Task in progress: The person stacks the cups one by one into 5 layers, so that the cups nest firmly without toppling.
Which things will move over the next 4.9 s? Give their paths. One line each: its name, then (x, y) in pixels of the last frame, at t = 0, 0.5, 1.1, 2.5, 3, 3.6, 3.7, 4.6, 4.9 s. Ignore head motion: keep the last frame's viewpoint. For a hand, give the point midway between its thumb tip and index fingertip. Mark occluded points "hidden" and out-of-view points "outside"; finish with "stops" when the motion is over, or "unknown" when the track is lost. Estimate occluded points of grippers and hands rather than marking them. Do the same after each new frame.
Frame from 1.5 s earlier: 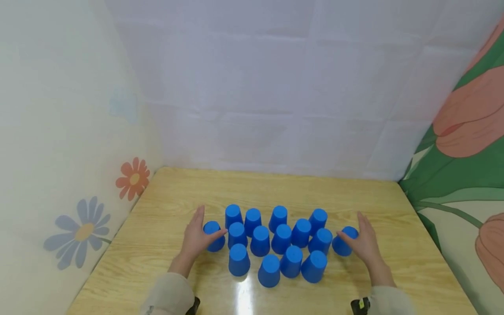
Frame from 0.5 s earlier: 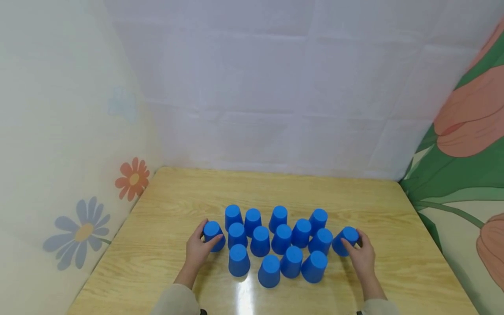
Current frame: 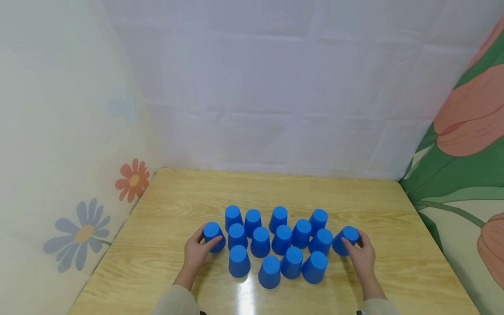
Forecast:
blue plastic cup: (346, 241) (349, 238) (351, 220) (327, 187) (313, 184) (299, 188) (298, 189) (295, 197) (295, 199)
right hand: (333, 230) (336, 227) (338, 211) (311, 179) (297, 176) (283, 180) (282, 181) (280, 190) (278, 191)

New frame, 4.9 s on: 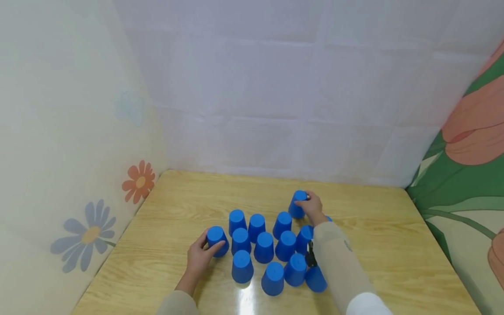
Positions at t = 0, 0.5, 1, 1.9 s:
right hand: (282, 196) (283, 197) (284, 195) (288, 185)

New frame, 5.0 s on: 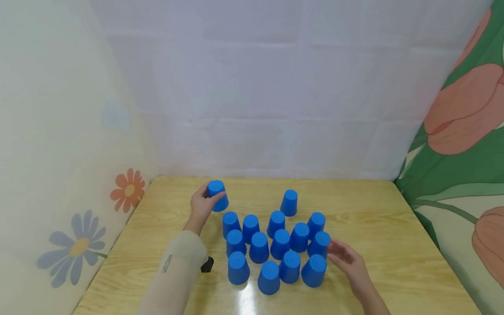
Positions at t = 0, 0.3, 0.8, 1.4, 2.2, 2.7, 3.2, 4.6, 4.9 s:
blue plastic cup: (218, 196) (223, 196) (233, 194) (244, 195) (255, 191) (262, 192) (265, 194) (268, 195) (270, 196)
left hand: (205, 185) (211, 186) (221, 184) (231, 185) (242, 180) (248, 181) (251, 183) (254, 186) (256, 188)
right hand: (312, 243) (307, 249) (302, 253) (297, 256) stops

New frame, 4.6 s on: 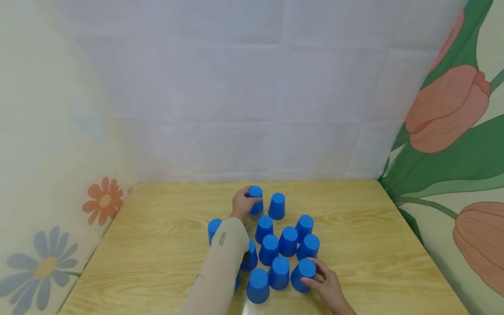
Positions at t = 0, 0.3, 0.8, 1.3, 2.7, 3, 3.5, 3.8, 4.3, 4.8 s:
left hand: (240, 191) (243, 192) (243, 195) (244, 197) (239, 177) (234, 172) (236, 174) (235, 178) (235, 189) (238, 204)

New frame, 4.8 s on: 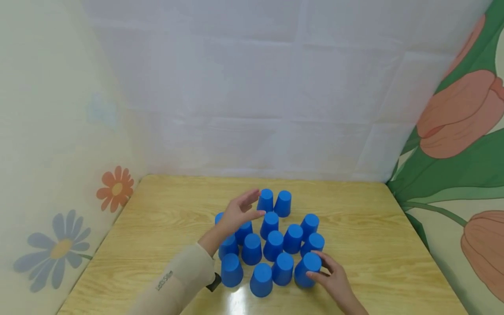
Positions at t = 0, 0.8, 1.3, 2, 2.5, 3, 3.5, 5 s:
blue plastic cup: (308, 270) (311, 260) (311, 247) (307, 225) (308, 211) (308, 203) (309, 196) (304, 205)
left hand: (245, 198) (247, 223) (248, 239) (252, 253) (252, 262) (251, 266) stops
right hand: (291, 256) (294, 246) (295, 233) (293, 214) (292, 201) (291, 194) (291, 187) (290, 196)

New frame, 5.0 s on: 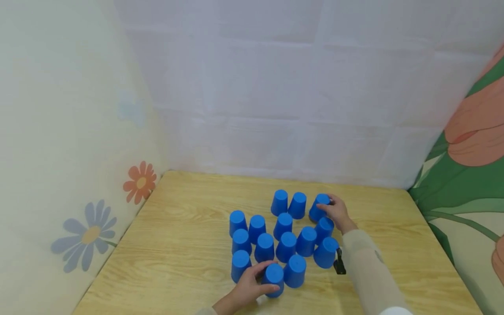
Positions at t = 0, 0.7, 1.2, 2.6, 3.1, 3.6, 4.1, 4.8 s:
blue plastic cup: (274, 280) (274, 280) (273, 281) (274, 281) (273, 277) (273, 267) (268, 247) (262, 217)
left hand: (262, 268) (262, 269) (262, 268) (262, 268) (261, 265) (262, 254) (256, 234) (250, 205)
right hand: (304, 199) (303, 202) (303, 201) (308, 191) (312, 192) (313, 193) (307, 198) (301, 222)

